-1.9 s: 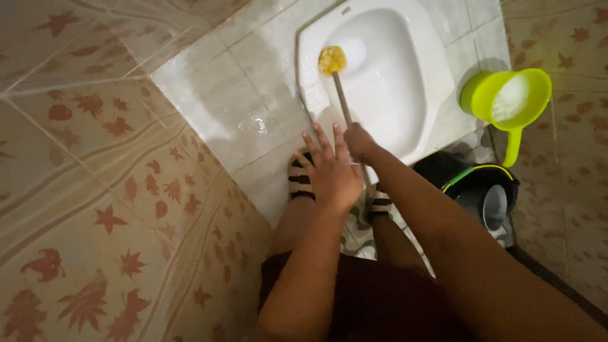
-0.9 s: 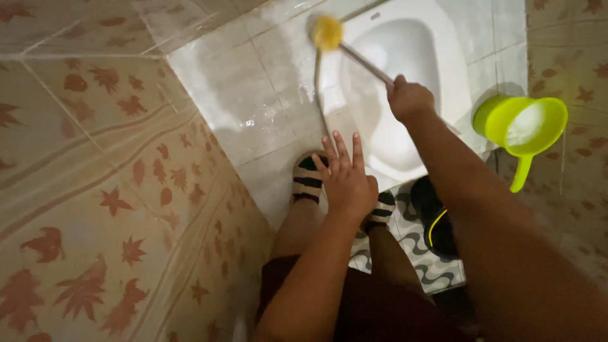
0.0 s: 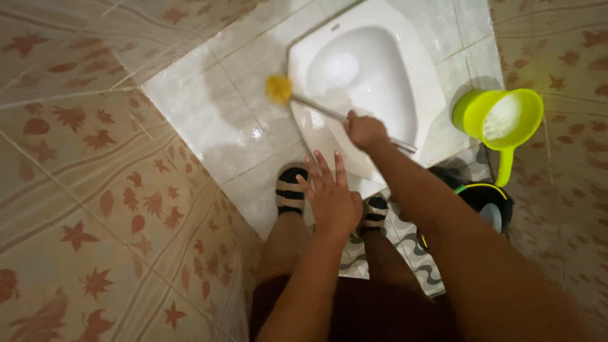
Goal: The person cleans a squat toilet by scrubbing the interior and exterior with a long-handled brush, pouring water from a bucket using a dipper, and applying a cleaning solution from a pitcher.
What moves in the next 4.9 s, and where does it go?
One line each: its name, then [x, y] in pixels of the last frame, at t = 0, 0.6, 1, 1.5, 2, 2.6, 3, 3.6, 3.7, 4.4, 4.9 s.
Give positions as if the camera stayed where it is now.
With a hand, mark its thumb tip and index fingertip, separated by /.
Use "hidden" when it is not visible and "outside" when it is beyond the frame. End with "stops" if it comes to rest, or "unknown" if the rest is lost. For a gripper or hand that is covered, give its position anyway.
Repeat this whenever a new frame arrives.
yellow toilet brush with metal handle: [333, 114] [346, 73] [366, 128] [371, 133] [377, 137] [361, 128] [370, 172] [352, 136] [345, 120] [382, 182] [375, 176]
left hand: [352, 193]/[334, 151] [350, 191]/[328, 150] [344, 185]/[317, 149] [342, 185]/[314, 150] [345, 188]/[320, 150] [346, 192]/[327, 154] [348, 192]/[334, 152] [352, 197]/[338, 154] stops
right hand: [348, 120]/[356, 116] [359, 89]/[369, 88] [374, 129]/[386, 122] [381, 135]/[392, 129] [387, 140]/[397, 131] [377, 143]/[385, 143] [378, 182]/[383, 182] [364, 162]/[367, 159] [360, 153]/[365, 153] [381, 198]/[383, 192] [377, 195]/[377, 190]

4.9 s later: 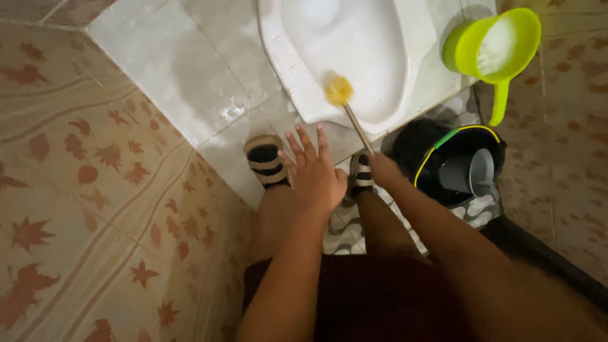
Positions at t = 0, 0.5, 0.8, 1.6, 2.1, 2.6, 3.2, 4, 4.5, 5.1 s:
yellow toilet brush with metal handle: [365, 143] [363, 139] [351, 138] [417, 148] [389, 175] [363, 187] [406, 194] [397, 180] [370, 168] [391, 81]
gray plastic dipper: [472, 172] [472, 172] [472, 172] [472, 172] [472, 172] [472, 172] [431, 195] [425, 187] [424, 192] [461, 125]
left hand: [336, 169]/[316, 126] [339, 170]/[321, 125] [338, 171]/[322, 127] [338, 213]/[330, 173] [379, 205]/[379, 179] [373, 192]/[365, 178] [411, 204]/[404, 187] [399, 205]/[388, 178] [352, 206]/[343, 193] [375, 122]/[366, 125]
right hand: [368, 162]/[368, 157] [369, 161]/[366, 155] [359, 167]/[358, 161] [421, 166]/[429, 169] [394, 201]/[391, 193] [476, 192]/[483, 186] [423, 209]/[430, 209] [440, 198]/[440, 201] [424, 220]/[424, 219] [455, 173]/[454, 168]

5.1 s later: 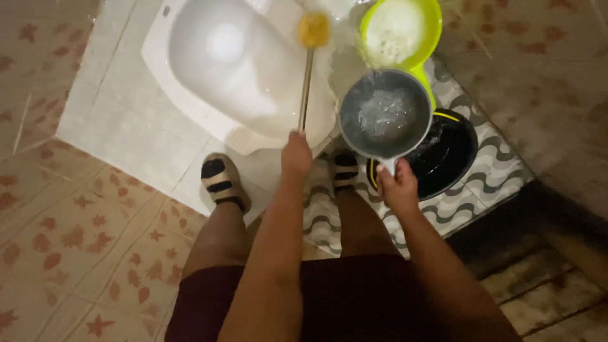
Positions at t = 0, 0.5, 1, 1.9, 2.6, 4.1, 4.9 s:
yellow toilet brush with metal handle: [305, 98] [279, 74] [277, 84] [254, 63] [230, 69] [239, 152] [272, 185]
gray plastic dipper: [385, 114] [375, 97] [377, 76] [343, 20] [280, 13] [235, 100] [234, 106]
left hand: [302, 139]/[301, 142] [287, 117]/[286, 122] [284, 126]/[281, 131] [267, 103]/[267, 109] [238, 111]/[238, 115] [267, 173]/[268, 175] [291, 203]/[293, 204]
right hand: [380, 166]/[382, 161] [370, 154]/[376, 147] [369, 137]/[378, 132] [342, 92]/[355, 85] [283, 71]/[294, 60] [260, 140]/[260, 128] [266, 142]/[260, 131]

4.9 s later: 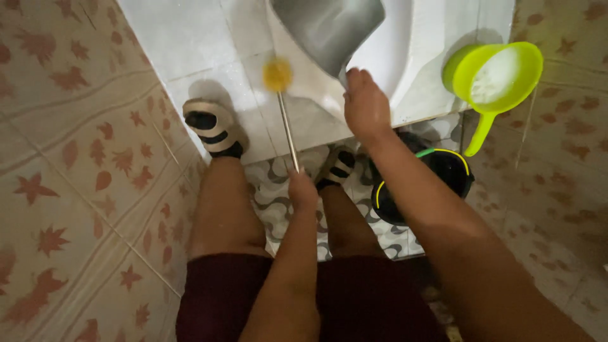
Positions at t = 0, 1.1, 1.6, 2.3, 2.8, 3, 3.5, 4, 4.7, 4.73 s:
yellow toilet brush with metal handle: [289, 135] [303, 135] [317, 180] [350, 164] [338, 196] [312, 191] [318, 161] [342, 121] [316, 129] [312, 119]
gray plastic dipper: [328, 28] [442, 207] [461, 241] [470, 206] [434, 195] [436, 189] [433, 171] [452, 155] [458, 147] [455, 145]
left hand: [301, 164]/[299, 165] [291, 179]/[284, 174] [299, 207]/[290, 210] [331, 199]/[324, 200] [315, 219]/[309, 221] [303, 221]/[298, 222] [316, 202]/[314, 205] [336, 159]/[332, 161] [306, 157]/[304, 158] [306, 145]/[303, 146]
right hand: [348, 93]/[352, 78] [394, 210]/[396, 206] [410, 262]/[413, 258] [404, 231]/[414, 227] [395, 226]/[405, 221] [401, 223]/[411, 219] [391, 201]/[404, 196] [397, 189]/[407, 185] [387, 183]/[398, 175] [386, 181]/[397, 174]

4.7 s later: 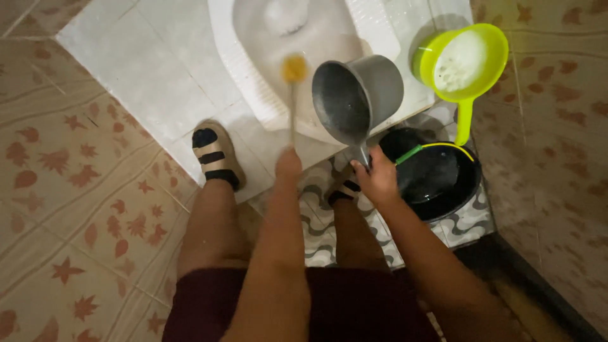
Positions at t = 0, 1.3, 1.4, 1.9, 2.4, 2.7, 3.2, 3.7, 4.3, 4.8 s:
yellow toilet brush with metal handle: [293, 122] [294, 47] [297, 47] [288, 38] [297, 112] [299, 135] [340, 160] [346, 160] [479, 298] [471, 264]
gray plastic dipper: [355, 98] [383, 32] [363, 36] [398, 91] [407, 201] [412, 195] [426, 206] stops
left hand: [290, 147]/[290, 150] [299, 75]/[296, 80] [310, 68]/[311, 73] [298, 52]/[303, 54] [312, 145]/[316, 148] [318, 179]/[324, 184] [359, 222]/[360, 215] [287, 231]/[287, 216] [337, 247]/[341, 233] [420, 289]/[428, 279]
right hand: [353, 161]/[363, 152] [364, 111]/[377, 102] [357, 118]/[368, 106] [383, 170]/[392, 157] [406, 238]/[414, 232] [404, 234]/[411, 224] [353, 263]/[349, 244] [360, 234]/[360, 229] [477, 328]/[479, 324] [509, 317]/[511, 314]

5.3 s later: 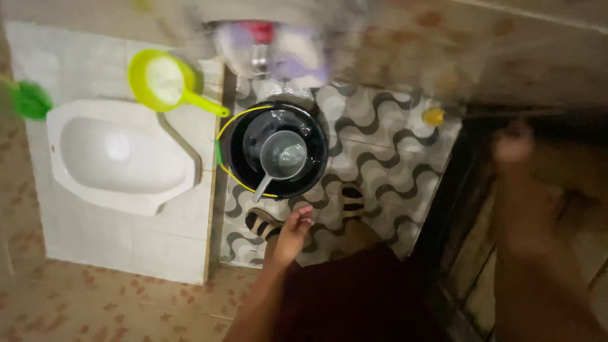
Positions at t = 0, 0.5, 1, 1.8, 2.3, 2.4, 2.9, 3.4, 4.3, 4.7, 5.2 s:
lime green plastic pitcher: [162, 80] [162, 80] [162, 98] [140, 269] [152, 280] [141, 281] [148, 263] [157, 277] [383, 299] hidden hidden
left hand: [309, 220]/[311, 209] [238, 241]/[235, 230] [203, 249]/[203, 238] [167, 282]/[150, 279] [170, 284]/[164, 281] [164, 287]/[160, 285] [174, 274]/[173, 266] [181, 290]/[177, 275] outside/[290, 284] outside/[277, 334] outside
right hand: [517, 131]/[523, 120] [228, 106]/[221, 73] [201, 112]/[200, 99] [166, 272]/[169, 266] [83, 283]/[90, 287] [39, 295]/[49, 296] [164, 261]/[173, 260] [99, 291]/[67, 267] outside/[458, 315] unknown

